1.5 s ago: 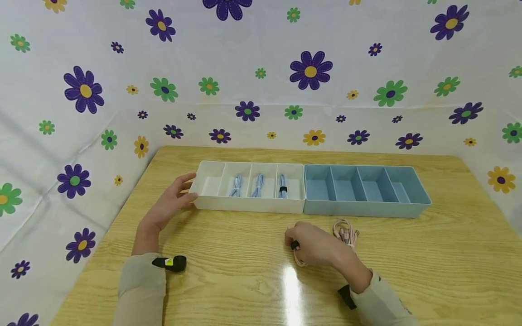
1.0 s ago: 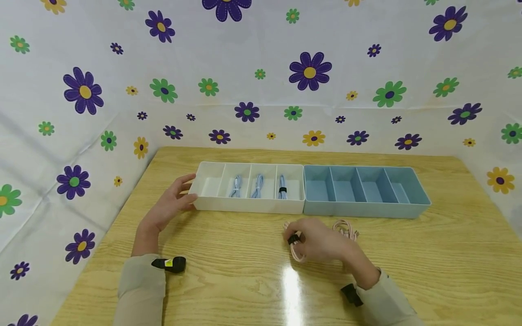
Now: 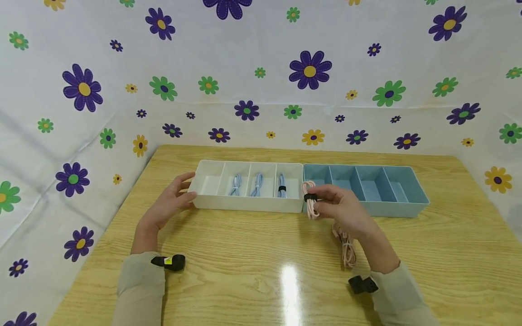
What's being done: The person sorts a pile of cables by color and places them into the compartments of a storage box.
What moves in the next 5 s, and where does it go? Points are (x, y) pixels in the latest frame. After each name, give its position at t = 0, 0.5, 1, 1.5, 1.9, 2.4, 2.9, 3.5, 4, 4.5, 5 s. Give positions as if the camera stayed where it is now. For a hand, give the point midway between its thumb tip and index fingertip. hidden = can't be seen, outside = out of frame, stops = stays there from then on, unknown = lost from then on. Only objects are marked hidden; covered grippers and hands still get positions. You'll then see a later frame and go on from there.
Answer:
pink coiled cable with black strap: (311, 198) (319, 192) (317, 187) (318, 174) (317, 174) (318, 178) (314, 179) (311, 185) stops
right hand: (300, 197) (309, 190) (308, 183) (309, 168) (304, 170) (307, 173) (300, 179) (297, 172) (299, 170) (298, 171) (303, 164)

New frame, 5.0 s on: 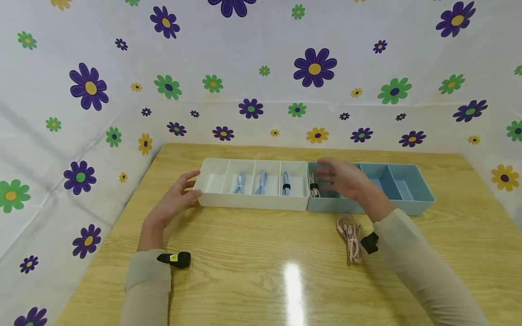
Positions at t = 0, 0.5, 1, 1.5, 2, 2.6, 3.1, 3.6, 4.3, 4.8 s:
right hand: (307, 162) (314, 159) (322, 165) (335, 171) (337, 178) (344, 180) (348, 184) (349, 186) (348, 195) (341, 211)

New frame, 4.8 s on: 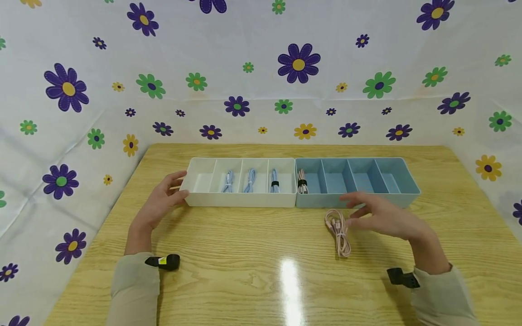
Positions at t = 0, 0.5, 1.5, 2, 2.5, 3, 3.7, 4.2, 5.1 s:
pink coiled cable with white tie: (339, 233) (339, 233) (339, 233) (339, 233) (340, 231) (342, 229) (342, 224) (345, 213) (347, 181)
right hand: (328, 207) (321, 219) (316, 225) (319, 225) (321, 221) (322, 219) (323, 212) (329, 203) (334, 173)

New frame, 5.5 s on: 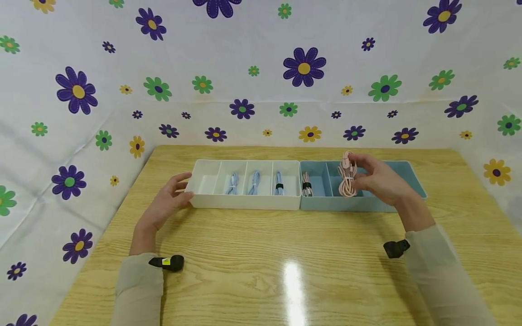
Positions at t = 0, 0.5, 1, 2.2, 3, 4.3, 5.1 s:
pink coiled cable with white tie: (347, 177) (343, 176) (342, 177) (337, 179) stops
right hand: (335, 169) (331, 169) (329, 170) (323, 174) (323, 179) (325, 178) (325, 174)

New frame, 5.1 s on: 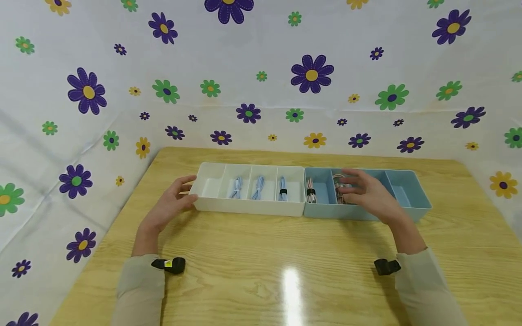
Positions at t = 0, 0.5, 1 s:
right hand: (329, 181) (335, 184) (339, 185)

